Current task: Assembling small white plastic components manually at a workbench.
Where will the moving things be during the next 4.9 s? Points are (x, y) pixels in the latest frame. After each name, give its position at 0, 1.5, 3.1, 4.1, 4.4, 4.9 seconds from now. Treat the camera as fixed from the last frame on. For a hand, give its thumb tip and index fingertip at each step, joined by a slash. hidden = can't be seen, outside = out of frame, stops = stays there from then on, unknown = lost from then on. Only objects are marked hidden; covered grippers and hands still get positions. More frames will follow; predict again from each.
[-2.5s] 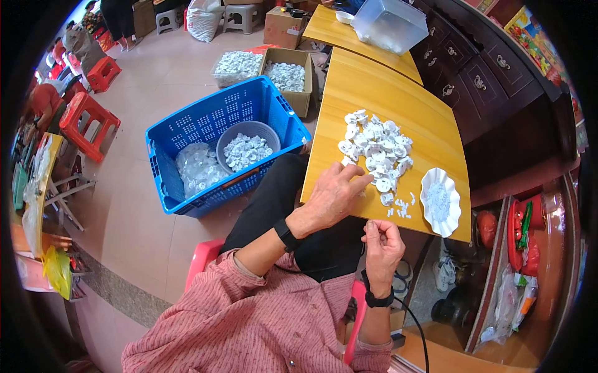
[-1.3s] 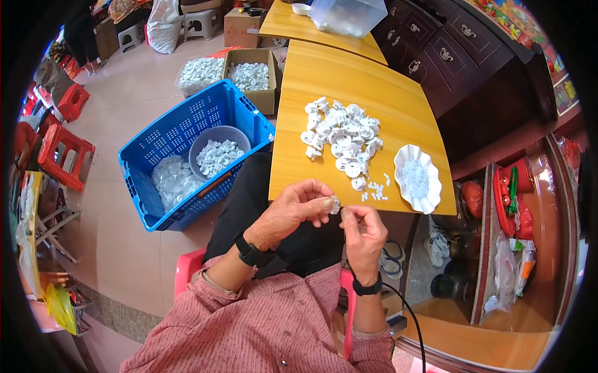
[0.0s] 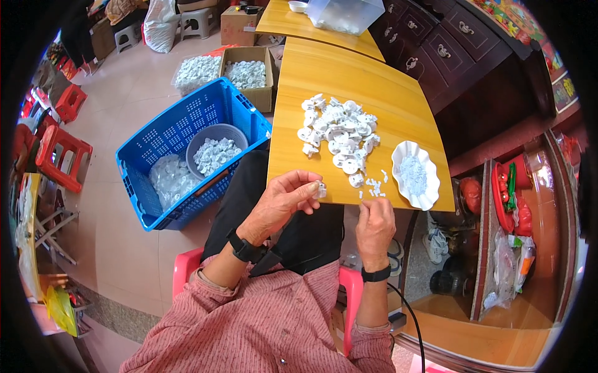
round white plastic component: (320, 190) (325, 195) (333, 203) stops
left hand: (314, 185)/(320, 180) (314, 189)/(325, 184) (324, 204)/(337, 193) (325, 205)/(332, 192) stops
right hand: (364, 206)/(367, 204) (342, 211)/(342, 212) (350, 209)/(353, 207) (343, 213)/(347, 211) stops

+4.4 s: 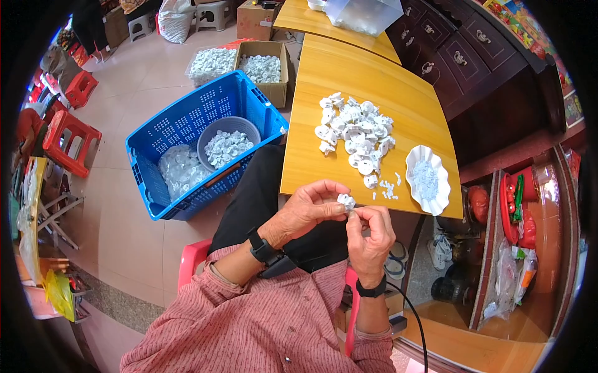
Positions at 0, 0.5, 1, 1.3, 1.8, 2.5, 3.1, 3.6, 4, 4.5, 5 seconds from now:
left hand: (339, 206)/(347, 192) (340, 208)/(347, 191) (341, 210)/(349, 194) (347, 218)/(355, 202) (347, 218)/(355, 200) (341, 209)/(351, 191) (342, 214)/(352, 194) (341, 212)/(351, 194) (340, 211)/(349, 194) stops

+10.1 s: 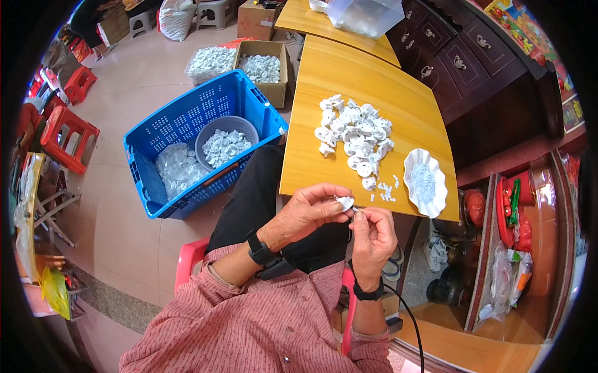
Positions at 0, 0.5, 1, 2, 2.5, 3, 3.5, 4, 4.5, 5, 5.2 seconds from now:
left hand: (337, 207)/(347, 193) (329, 194)/(345, 192) (329, 192)/(344, 190) (332, 195)/(346, 198) (333, 195)/(346, 199) (336, 197)/(347, 201) (335, 197)/(347, 201) (333, 195)/(347, 200) (334, 199)/(348, 201) stops

